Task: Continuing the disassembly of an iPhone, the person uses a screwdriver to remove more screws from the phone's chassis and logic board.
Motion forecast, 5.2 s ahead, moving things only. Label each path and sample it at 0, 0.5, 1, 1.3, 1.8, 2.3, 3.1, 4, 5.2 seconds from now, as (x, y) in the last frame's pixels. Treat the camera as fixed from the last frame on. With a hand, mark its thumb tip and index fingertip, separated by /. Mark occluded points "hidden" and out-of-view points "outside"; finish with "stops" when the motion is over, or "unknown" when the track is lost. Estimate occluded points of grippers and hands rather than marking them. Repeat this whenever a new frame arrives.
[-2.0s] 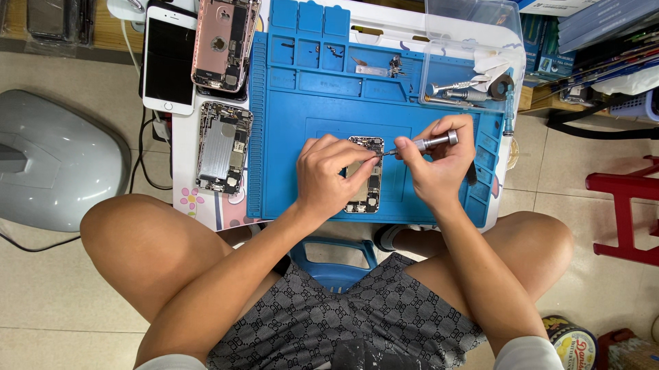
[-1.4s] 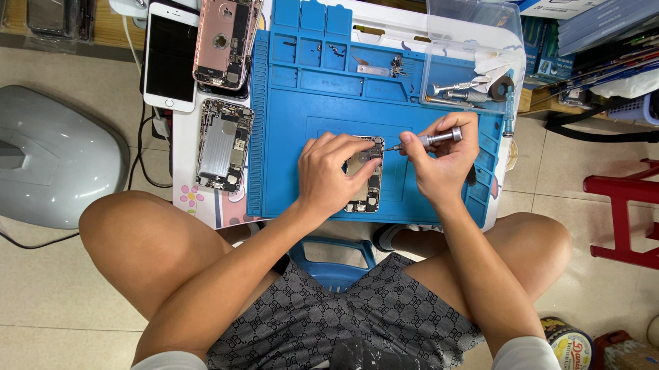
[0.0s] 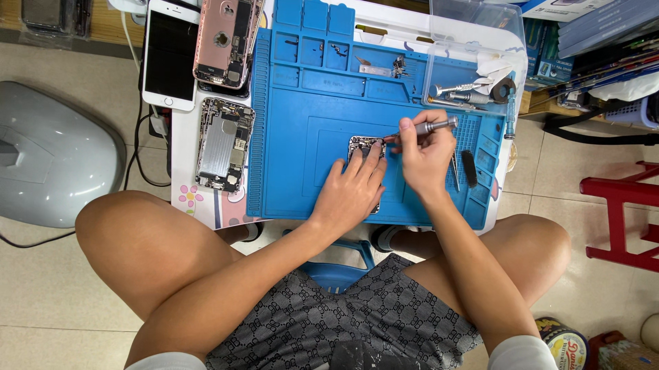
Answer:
silver precision screwdriver: (420, 129) (405, 135) stops
right hand: (401, 118)/(410, 124) (386, 127)/(396, 134) (385, 124)/(393, 134) (386, 125)/(393, 134) (385, 124)/(392, 133) stops

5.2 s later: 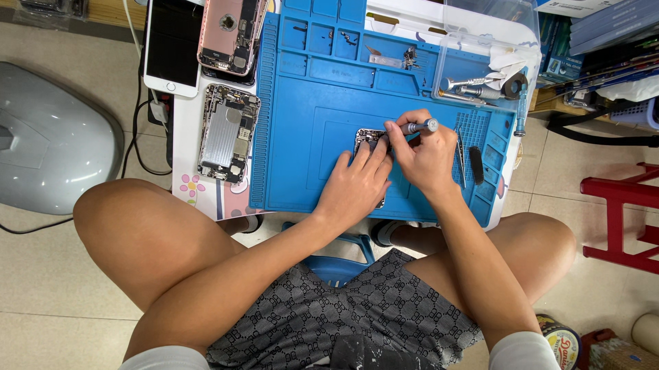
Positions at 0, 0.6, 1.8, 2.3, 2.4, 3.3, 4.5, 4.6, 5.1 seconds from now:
silver precision screwdriver: (410, 128) (406, 130) (408, 130) (408, 130) (407, 131) (426, 122) (433, 133) stops
left hand: (389, 181)/(386, 157) (389, 181)/(386, 158) (390, 180)/(387, 157) (389, 181)/(386, 157) (388, 182)/(386, 158) (389, 181)/(390, 155) (388, 150)/(390, 147) stops
right hand: (390, 119)/(400, 127) (387, 122)/(397, 127) (388, 120)/(399, 127) (388, 121)/(398, 127) (387, 122)/(398, 128) (403, 115)/(411, 123) (418, 125)/(416, 130) stops

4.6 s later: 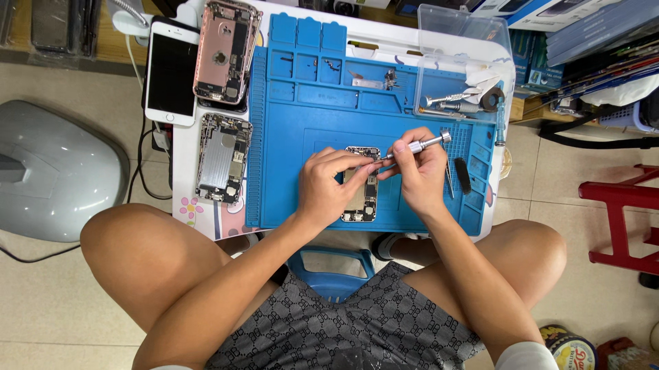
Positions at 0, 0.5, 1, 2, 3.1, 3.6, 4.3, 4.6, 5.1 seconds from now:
left hand: (370, 163)/(374, 160) (371, 164)/(376, 162) (373, 171)/(371, 158) (371, 177)/(372, 152) stops

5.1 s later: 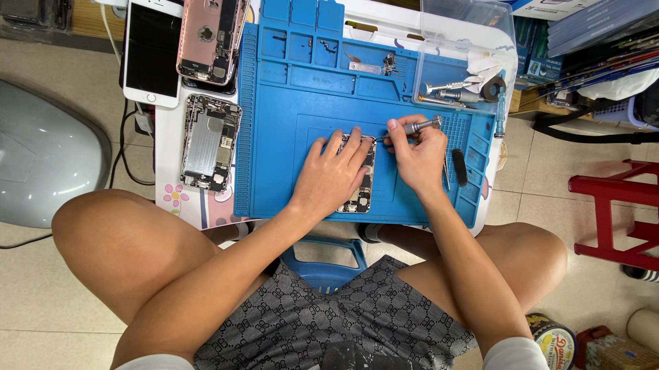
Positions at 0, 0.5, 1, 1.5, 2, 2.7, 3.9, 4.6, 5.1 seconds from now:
silver precision screwdriver: (409, 128) (410, 129) (408, 132) (396, 138) (398, 140) (390, 140) stops
right hand: (392, 121)/(391, 128) (391, 122)/(391, 128) (389, 125)/(391, 130) (372, 130)/(380, 135) (370, 134)/(393, 123) (392, 133)/(386, 134) (385, 133)/(385, 132) (389, 133)/(386, 127) (392, 133)/(390, 129)

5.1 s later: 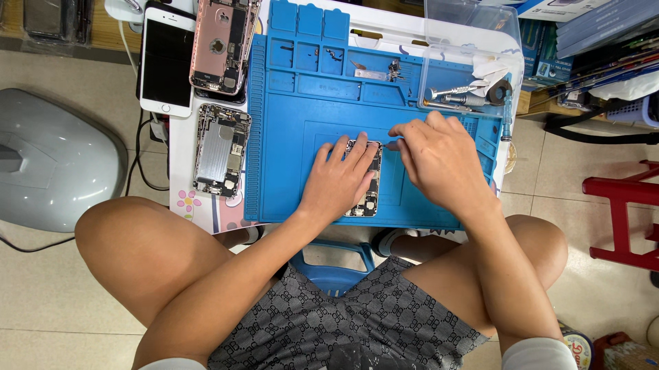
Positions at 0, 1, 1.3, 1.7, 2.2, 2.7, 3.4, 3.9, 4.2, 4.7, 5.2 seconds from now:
silver precision screwdriver: (396, 145) (398, 145) (406, 145) (413, 143) (417, 142) (412, 144) (409, 145) (407, 145) (410, 143) (440, 127) (422, 138)
left hand: (373, 172)/(375, 145) (373, 172)/(375, 145) (373, 172)/(375, 146) (373, 173)/(376, 146) (373, 173)/(376, 146) (374, 173)/(375, 146) (373, 173)/(375, 146) (373, 174)/(375, 146) (373, 173)/(375, 146) (374, 171)/(378, 143) (371, 148)/(369, 135)
right hand: (399, 139)/(397, 135) (400, 137)/(399, 129) (391, 144)/(399, 126) (400, 142)/(409, 126) (405, 138)/(416, 122) (398, 141)/(408, 125) (395, 145)/(403, 127) (395, 147)/(398, 132) (399, 145)/(405, 131) (432, 121)/(458, 102) (415, 140)/(419, 131)

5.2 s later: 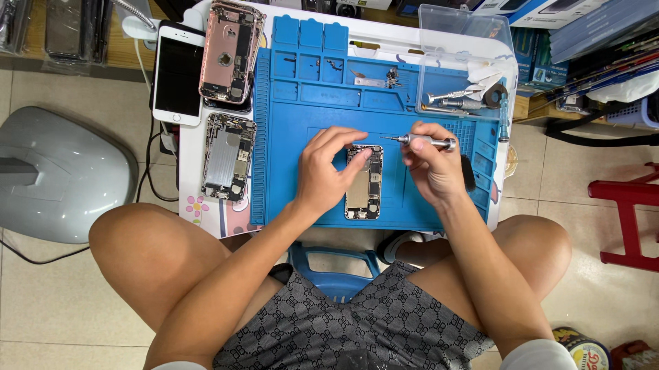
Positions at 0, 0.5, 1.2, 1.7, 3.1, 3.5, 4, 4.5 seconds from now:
silver precision screwdriver: (419, 141) (427, 142) (422, 148) (420, 151) (419, 152) (434, 137) (405, 143) (402, 142)
left hand: (370, 150)/(367, 137) (374, 154)/(377, 148) (375, 163)/(373, 151) (377, 162)/(377, 157) (379, 163)/(377, 155) (386, 199)/(382, 176) stops
right hand: (412, 142)/(416, 134) (447, 126)/(416, 134) (395, 150)/(398, 146) (392, 155)/(397, 152) (390, 155)/(396, 154) (417, 129)/(411, 133) (387, 134)/(389, 140) (386, 134)/(388, 140)

